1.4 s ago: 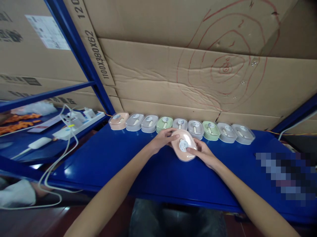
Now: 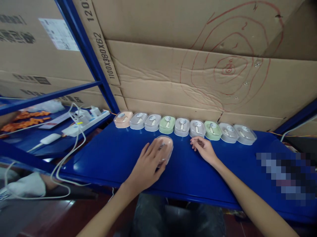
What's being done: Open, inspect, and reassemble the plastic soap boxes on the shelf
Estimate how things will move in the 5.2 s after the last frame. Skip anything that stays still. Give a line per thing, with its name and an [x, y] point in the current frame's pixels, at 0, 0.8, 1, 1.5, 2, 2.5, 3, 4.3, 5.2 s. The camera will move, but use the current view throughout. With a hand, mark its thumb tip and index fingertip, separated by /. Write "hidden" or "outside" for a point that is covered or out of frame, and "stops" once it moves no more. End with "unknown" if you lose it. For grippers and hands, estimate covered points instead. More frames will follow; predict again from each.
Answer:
pink soap box: [163, 149] [118, 139] [118, 140] [119, 140] [114, 142] stops
lavender-grey soap box: [245, 135] [242, 134] [245, 135] [255, 135] [201, 170] [192, 165] [193, 167] [193, 163] [191, 161]
clear soap box lid: [246, 132] [243, 131] [246, 132] [256, 132] [201, 167] [192, 162] [193, 163] [194, 158] [217, 155]
left hand: [164, 162]/[170, 145] [122, 146]/[119, 137] [123, 146]/[119, 136] [124, 147]/[120, 135] [155, 155]/[149, 139] [185, 166]/[186, 146] [188, 166]/[185, 143] [189, 169]/[186, 140] [188, 167]/[186, 140]
right hand: [192, 140]/[191, 142] [239, 132]/[246, 125] [240, 138]/[247, 132] [253, 138]/[265, 132] [206, 177]/[201, 159] [196, 167]/[194, 150] [195, 165]/[197, 147] [198, 156]/[199, 146] [213, 156]/[218, 142]

